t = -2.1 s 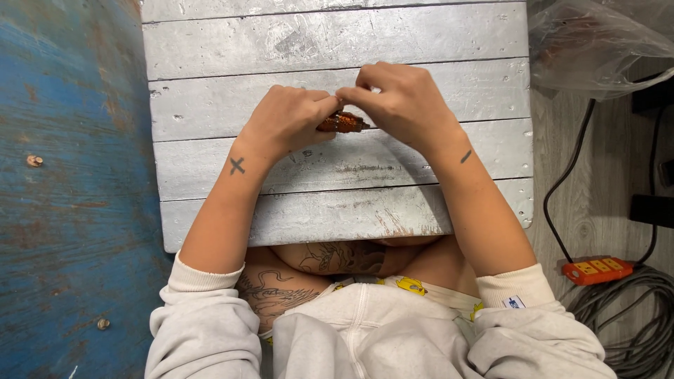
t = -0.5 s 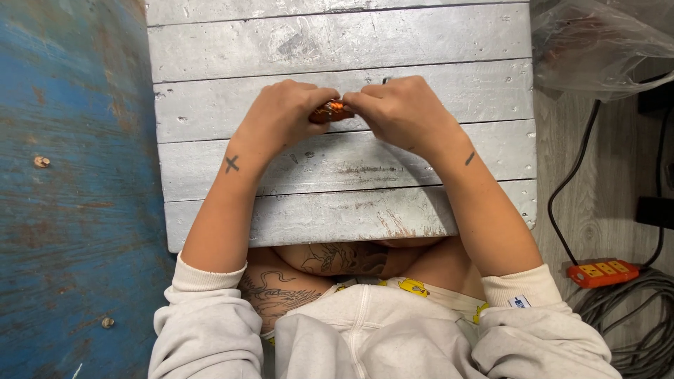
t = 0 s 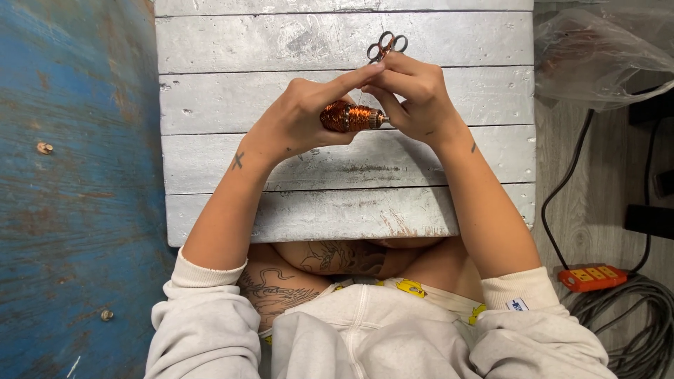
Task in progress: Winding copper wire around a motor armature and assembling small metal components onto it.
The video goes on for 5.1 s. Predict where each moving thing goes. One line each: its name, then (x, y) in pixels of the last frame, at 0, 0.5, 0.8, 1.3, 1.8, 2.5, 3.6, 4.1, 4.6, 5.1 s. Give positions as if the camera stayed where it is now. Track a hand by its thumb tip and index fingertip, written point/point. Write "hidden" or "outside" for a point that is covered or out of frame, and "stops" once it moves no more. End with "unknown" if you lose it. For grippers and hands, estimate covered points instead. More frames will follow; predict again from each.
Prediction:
copper-wound motor armature: (345, 117) (315, 70) (310, 56) (301, 50) (274, 34) (275, 36) (262, 32) (259, 33) (250, 34) (201, 33)
flower-shaped metal ring cluster: (386, 51) (378, 126) (385, 150) (369, 143) (347, 135) (343, 126) (372, 102) (389, 60) (444, 29) (464, 36)
left hand: (349, 132)/(377, 70) (339, 88)/(337, 34) (336, 67)/(329, 28) (328, 54)/(320, 50) (298, 35)/(301, 29) (291, 37)/(298, 37) (271, 23)/(280, 25) (264, 23)/(276, 24) (248, 15)/(259, 26) (171, 12)/(192, 14)
right hand: (370, 87)/(365, 86) (354, 101)/(343, 99) (359, 88)/(347, 101) (356, 79)/(339, 84) (364, 156)/(326, 113) (344, 140)/(324, 92) (362, 104)/(349, 82) (424, 33)/(396, 4) (489, 2)/outside outside/(490, 15)

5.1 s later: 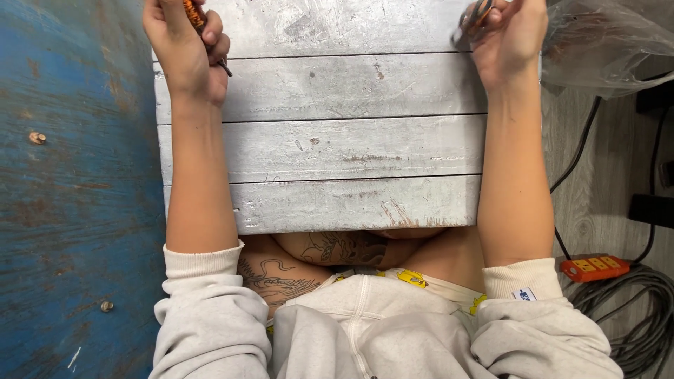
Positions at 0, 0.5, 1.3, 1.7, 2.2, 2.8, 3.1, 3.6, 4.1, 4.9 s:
copper-wound motor armature: (196, 16) (166, 15) (322, 53) (314, 42) (319, 53) (358, 108) (296, 38) (354, 105) (354, 117) (358, 108)
flower-shaped metal ring cluster: (473, 21) (508, 18) (502, 20) (502, 20) (502, 20) (502, 20) (502, 20) (502, 20) (502, 20) (470, 49)
left hand: outside outside (346, 63)/(340, 53) (340, 55)/(336, 43) (331, 66)/(331, 41) (361, 108)/(363, 89) (315, 40)/(308, 19) (345, 113)/(346, 95) (367, 127)/(375, 107) (349, 116)/(354, 97)
right hand: outside outside (364, 66)/(368, 12) (350, 79)/(337, 71) (348, 86)/(338, 82) (380, 76)/(372, 86) (365, 98)/(360, 108) (409, 50)/(396, 51) (399, 71)/(369, 63) (407, 56)/(395, 53)

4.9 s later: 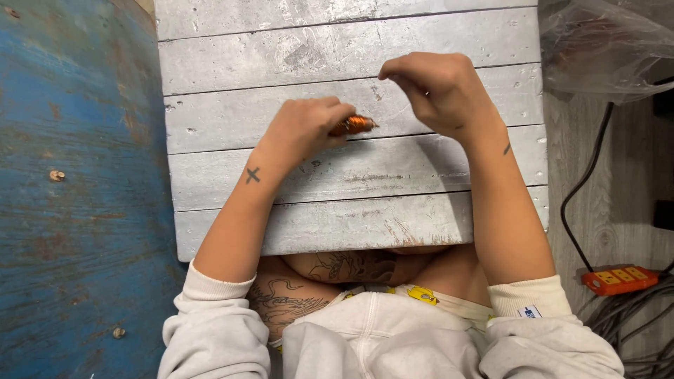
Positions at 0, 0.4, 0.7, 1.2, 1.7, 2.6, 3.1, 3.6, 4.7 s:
copper-wound motor armature: (354, 125) (355, 116) (298, 66) (373, 129) (344, 104) (347, 110) (333, 83) (284, 56) (218, 38)
flower-shaped metal ring cluster: (454, 69) (444, 79) (412, 94) (442, 139) (410, 102) hidden hidden (387, 135) (470, 23)
left hand: (346, 133)/(349, 115) (361, 124)/(367, 101) (312, 70)/(306, 53) (367, 135)/(377, 115) (336, 123)/(330, 98) (356, 125)/(364, 80) (331, 97)/(335, 57) (299, 57)/(288, 24) (236, 36)/(225, 20)
right hand: (396, 77)/(384, 75) (383, 103)/(357, 97) (350, 114)/(336, 106) (378, 103)/(369, 112) (360, 127)/(370, 131) (374, 117)/(366, 114) (368, 118)/(359, 101) (355, 118)/(366, 110) outside/(485, 3)

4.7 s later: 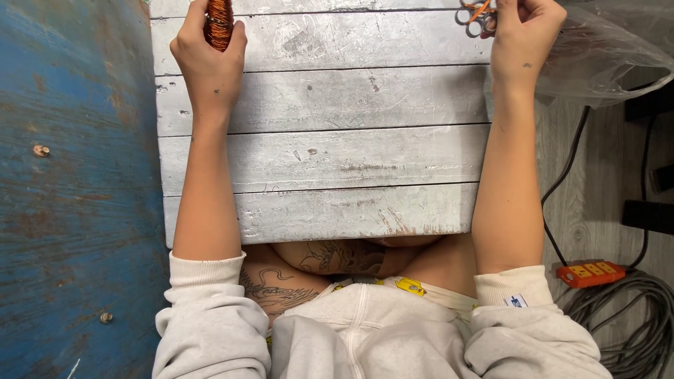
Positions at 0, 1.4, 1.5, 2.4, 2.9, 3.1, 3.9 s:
copper-wound motor armature: (219, 21) (201, 20) (204, 19) (173, 15) (289, 47) (314, 64) (343, 83)
flower-shaped metal ring cluster: (477, 15) (532, 14) (537, 14) (519, 32) (535, 26) hidden hidden
left hand: (238, 20)/(227, 2) (221, 16)/(208, 3) (221, 17)/(209, 4) (191, 8)/outside (309, 54)/(300, 24) (330, 79)/(329, 45) (340, 104)/(347, 65)
right hand: outside outside/(566, 20) outside/(570, 20) outside/(524, 5) (385, 40)/outside (347, 78)/(354, 19) (355, 82)/(357, 86)

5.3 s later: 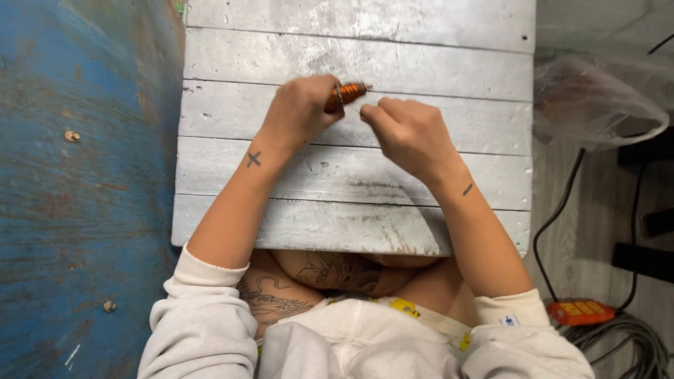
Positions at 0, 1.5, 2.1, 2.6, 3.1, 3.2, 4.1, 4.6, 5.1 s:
copper-wound motor armature: (343, 96) (362, 141) (326, 81) (241, 22) (374, 149) (393, 180) (390, 139) stops
left hand: (337, 106)/(335, 98) (354, 148)/(358, 129) (345, 97)/(352, 76) (269, 29)/(264, 18) (371, 160)/(378, 144) (380, 182)/(391, 166) (389, 141)/(381, 123) (392, 142)/(387, 126) (387, 147)/(384, 131)
right hand: (367, 112)/(368, 112) (375, 107)/(371, 112) (380, 100)/(377, 105) (421, 74)/(415, 73) (448, 74)/(442, 78) (439, 66)/(435, 65) (407, 98)/(390, 92) (404, 106)/(394, 117) (437, 103)/(411, 115)

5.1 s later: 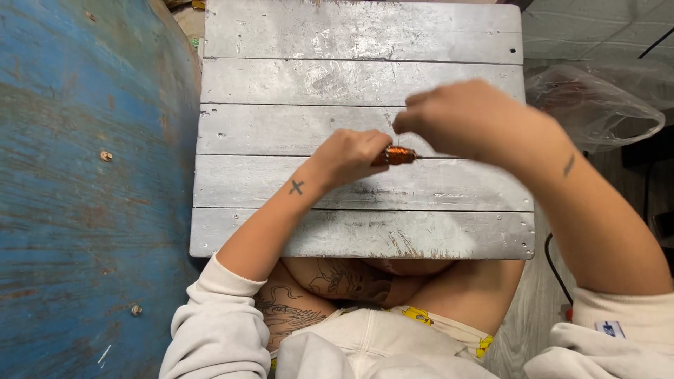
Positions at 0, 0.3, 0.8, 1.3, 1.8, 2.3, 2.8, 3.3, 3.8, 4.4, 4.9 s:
copper-wound motor armature: (394, 156) (350, 114) (375, 141) (385, 143) (342, 109) (366, 122) (357, 121) (364, 129) (359, 126) (369, 130) (371, 133)
left hand: (388, 161)/(384, 146) (366, 124)/(352, 109) (387, 154)/(380, 145) (381, 151)/(375, 135) (368, 113)/(363, 116) (374, 134)/(369, 113) (368, 131)/(360, 119) (366, 134)/(357, 121) (371, 138)/(359, 118) (370, 141)/(358, 125) (377, 150)/(367, 132)
right hand: (429, 117)/(406, 129) (405, 162)/(376, 149) (407, 111)/(404, 117) (438, 128)/(400, 118) (398, 193)/(398, 183) (410, 187)/(377, 173) (403, 184)/(379, 180) (387, 159)/(375, 163) (388, 165)/(382, 173) (392, 185)/(387, 191) (386, 163)/(376, 172)

